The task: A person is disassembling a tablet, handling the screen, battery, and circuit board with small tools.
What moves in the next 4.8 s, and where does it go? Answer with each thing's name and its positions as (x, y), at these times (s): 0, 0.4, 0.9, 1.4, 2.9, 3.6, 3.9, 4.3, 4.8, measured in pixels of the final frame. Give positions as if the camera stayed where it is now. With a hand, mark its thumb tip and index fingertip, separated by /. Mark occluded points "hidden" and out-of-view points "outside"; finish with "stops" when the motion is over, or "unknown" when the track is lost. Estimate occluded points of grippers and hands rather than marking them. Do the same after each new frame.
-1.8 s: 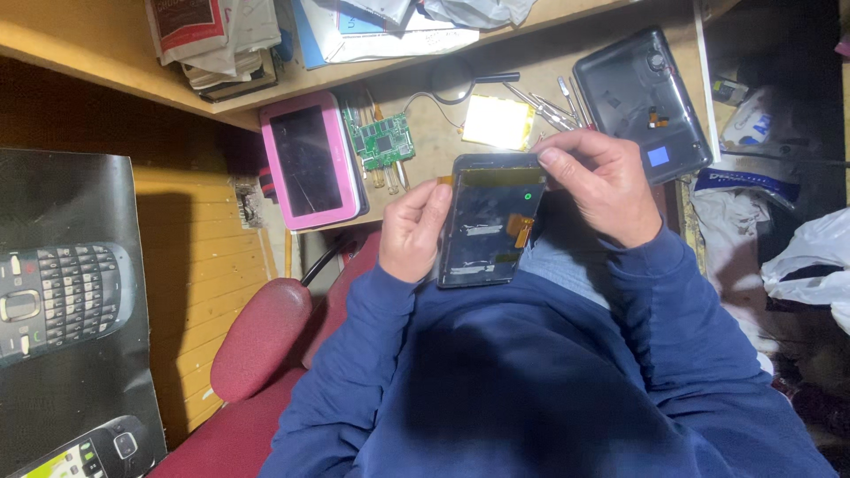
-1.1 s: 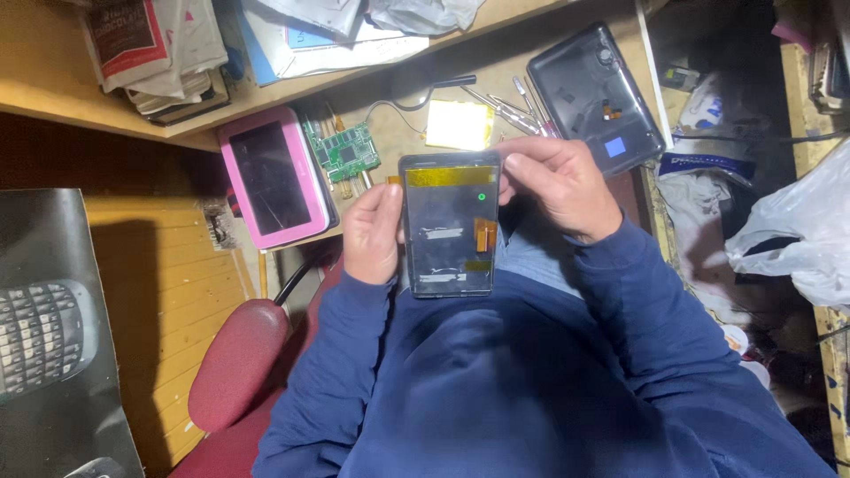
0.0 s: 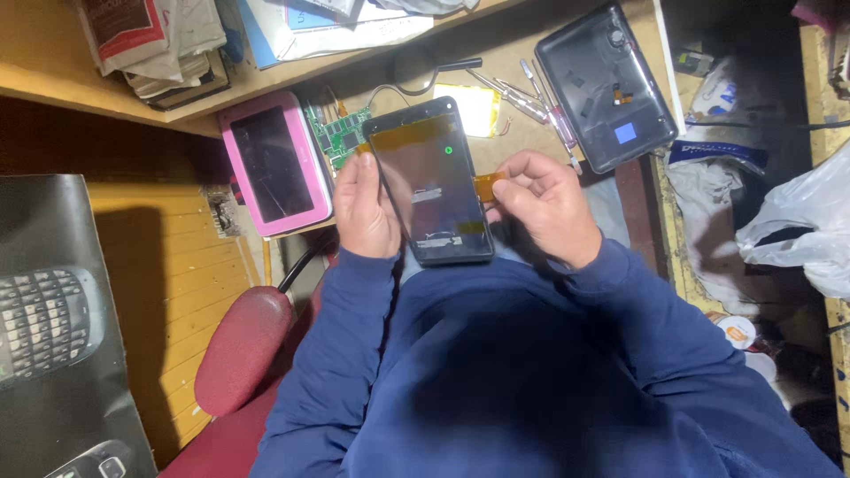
tablet screen panel with yellow tape: (429, 182) (437, 192) (434, 199) (438, 206) (433, 164) (430, 167) (407, 170) (409, 171) (379, 184)
flat silver battery with yellow edges: (471, 109) (471, 109) (471, 109) (471, 109) (471, 109) (471, 109) (471, 109) (471, 109) (453, 101)
left hand: (367, 155)/(379, 167) (446, 187)/(396, 134) (456, 199)/(385, 139) (454, 196)/(397, 146) (386, 167)/(373, 138) (388, 177)/(389, 165) (370, 182)/(372, 172) (366, 177)/(369, 162) (334, 192)/(339, 180)
right hand: (497, 185)/(493, 183) (487, 210)/(487, 204) (475, 229)/(474, 222) (481, 224)/(478, 215) (483, 195)/(471, 175) (480, 193)/(468, 176) (466, 209)/(456, 187) (468, 213)/(457, 193) (470, 131)/(463, 93)

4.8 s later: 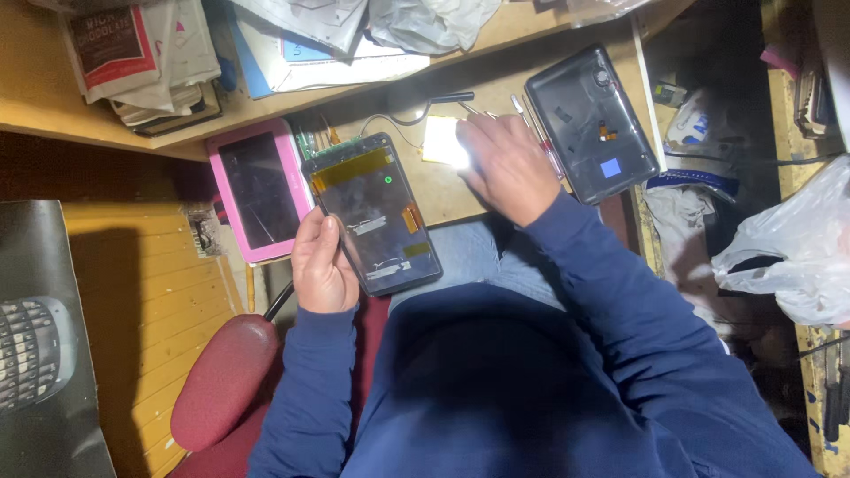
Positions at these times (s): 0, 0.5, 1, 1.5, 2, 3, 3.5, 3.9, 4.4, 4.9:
tablet screen panel with yellow tape: (372, 215) (357, 221) (371, 223) (379, 224) (358, 212) (365, 180) (279, 210) (341, 198) (381, 171) (391, 167)
flat silver battery with yellow edges: (449, 141) (445, 147) (497, 181) (530, 181) (549, 166) (545, 183) (535, 184) (540, 185) (550, 182) (554, 179)
green circuit board: (311, 149) (311, 149) (422, 182) (441, 188) (451, 189) (487, 197) stops
left hand: (327, 223)/(331, 211) (312, 229)/(317, 217) (322, 231)/(325, 218) (331, 223)/(336, 211) (315, 209)/(319, 196) (335, 176)/(314, 130) (253, 201)/(236, 163) (316, 185)/(287, 153) (359, 157)/(332, 129) (370, 156)/(343, 139)
right hand: (463, 165)/(457, 130) (461, 177)/(460, 124) (498, 204)/(483, 153) (547, 164)/(492, 168) (557, 160)/(536, 153) (553, 173)/(533, 181) (544, 177)/(518, 169) (551, 178)/(525, 171) (559, 176)/(536, 179) (560, 173)/(537, 175)

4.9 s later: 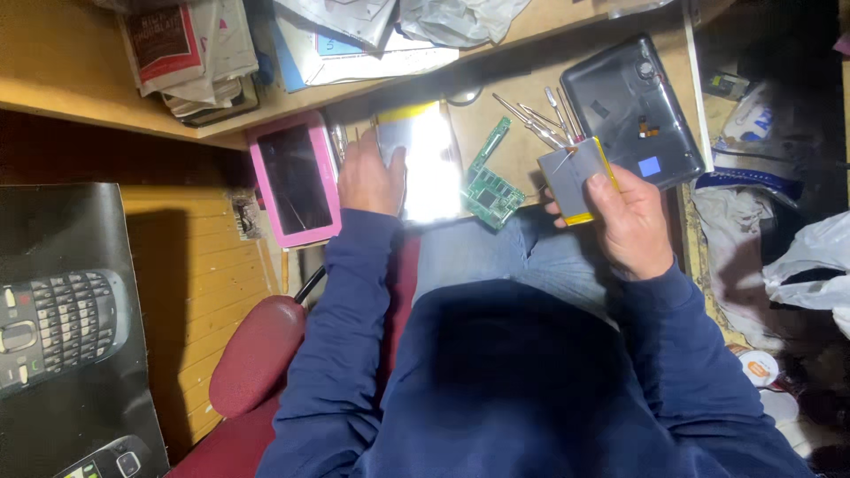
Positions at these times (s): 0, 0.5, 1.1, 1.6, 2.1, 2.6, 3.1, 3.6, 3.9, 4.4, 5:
flat silver battery with yellow edges: (578, 181) (546, 206) (519, 169) (519, 157) (517, 156) (526, 155) (550, 175) (573, 183) (580, 185) (591, 187) (545, 204)
green circuit board: (491, 198) (491, 198) (491, 198) (491, 198) (491, 198) (491, 198) (491, 198) (499, 190) (498, 190) (494, 181) (419, 197)
left hand: (399, 150)/(375, 133) (534, 198)/(525, 143) (493, 157)/(496, 142) (487, 150)/(491, 137) (485, 151)/(491, 138) (491, 146)/(497, 131) (514, 165)/(528, 142) (494, 226)/(477, 167) (491, 217)/(485, 171) (487, 205)/(501, 190) (410, 238)/(414, 206)
right hand: (589, 174)/(564, 175) (538, 217)/(528, 201) (629, 167)/(627, 154) (655, 144)/(664, 123) (650, 134)/(652, 128) (644, 152)/(650, 142) (569, 199)/(568, 185) (598, 205)/(595, 194) (602, 208)/(602, 196) (617, 212)/(617, 199) (570, 229)/(570, 210)

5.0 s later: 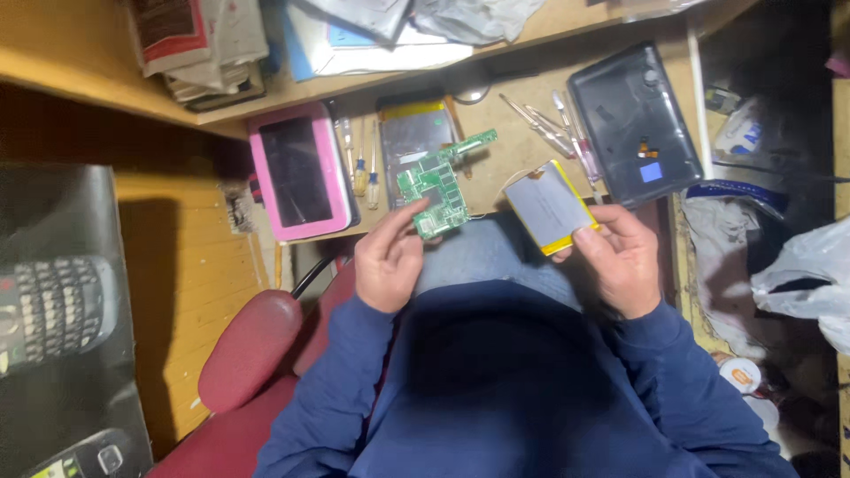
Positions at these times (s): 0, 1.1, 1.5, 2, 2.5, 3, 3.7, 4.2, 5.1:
tablet screen panel with yellow tape: (418, 139) (418, 139) (418, 139) (418, 139) (418, 139) (418, 139) (418, 152) (420, 155) (461, 181)
flat silver battery with yellow edges: (551, 207) (373, 232) (345, 243) (345, 241) (346, 240) (358, 232) (385, 220) (378, 226) (385, 215)
green circuit board: (433, 194) (342, 193) (306, 203) (308, 198) (310, 198) (325, 189) (365, 175) (362, 179) (376, 166)
yellow-handled brush: (457, 133) (457, 133) (453, 116) (501, 135) (515, 133) stops
left hand: (418, 235)/(423, 204) (344, 228)/(341, 218) (308, 244)/(303, 234) (309, 241)/(304, 230) (308, 238)/(304, 230) (328, 224)/(323, 216) (365, 207)/(361, 194) (359, 213)/(355, 202) (372, 201)/(367, 187)
right hand: (576, 232)/(576, 214) (423, 268)/(410, 246) (446, 133)/(472, 138) (501, 177)/(529, 179) (513, 172)/(528, 154) (436, 167)/(440, 148) (451, 153)/(457, 138) (458, 157)/(455, 141) (503, 194)/(512, 182)

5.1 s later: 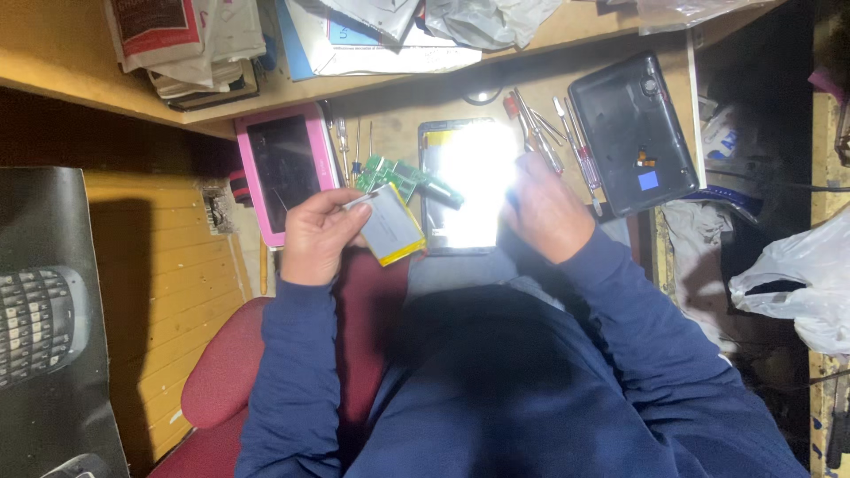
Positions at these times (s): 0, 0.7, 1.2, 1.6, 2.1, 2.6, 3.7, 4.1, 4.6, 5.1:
tablet screen panel with yellow tape: (460, 186) (466, 222) (466, 222) (466, 222) (466, 222) (466, 222) (466, 222) (466, 222) (466, 222) (468, 269)
flat silver battery with yellow edges: (386, 223) (380, 283) (377, 310) (331, 313) (337, 342) (343, 347) (356, 443) (422, 399) (403, 317) (386, 348)
green circuit board: (386, 177) (378, 233) (381, 259) (337, 268) (344, 296) (352, 302) (364, 393) (433, 351) (394, 272) (376, 304)
wooden pull-out desk tray: (458, 117) (482, 121) (477, 156) (462, 158) (465, 168) (465, 168) (477, 206) (477, 203) (482, 227) (482, 227)
left hand: (373, 208)/(367, 193) (359, 264)/(351, 250) (360, 292)/(352, 276) (318, 296)/(310, 280) (321, 324)/(313, 308) (327, 331)/(321, 315) (334, 426)/(333, 404) (407, 378)/(403, 364) (378, 304)/(369, 294) (362, 336)/(354, 322)
right hand: (503, 200)/(512, 187) (524, 201)/(514, 213) (524, 234)/(521, 248) (521, 233)/(526, 247) (524, 242)/(535, 257) (529, 247)/(528, 262) (538, 291)/(529, 306) (539, 291)/(533, 306) (490, 363)/(493, 320) (481, 333)/(466, 302)

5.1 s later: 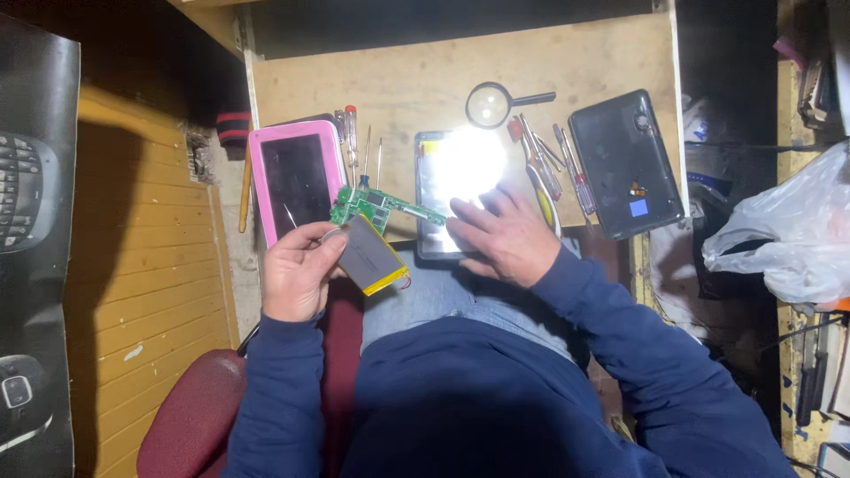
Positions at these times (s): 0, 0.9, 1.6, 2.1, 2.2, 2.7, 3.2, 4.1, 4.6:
tablet screen panel with yellow tape: (453, 194) (447, 168) stops
flat silver battery with yellow edges: (368, 255) (413, 236) (404, 232) (406, 244) (405, 245) (388, 296) (346, 316) (374, 290) (402, 279)
green circuit board: (361, 208) (431, 189) (433, 185) (430, 187) (431, 187) (404, 232) (349, 248) (389, 214) (417, 204)
left hand: (345, 238)/(337, 227) (400, 221)/(394, 202) (384, 209)/(386, 189) (388, 220)/(383, 187) (386, 220)/(379, 188) (373, 257)/(373, 239) (326, 263)/(333, 259) (359, 237)/(361, 234) (391, 222)/(389, 249)
right hand: (462, 259)/(450, 222) (462, 182)/(467, 199) (457, 241)/(462, 247) (448, 249)/(443, 257) (451, 249)/(447, 259) (448, 290)/(440, 286) (445, 273)/(435, 268) (447, 262)/(433, 255) (457, 259)/(446, 253)

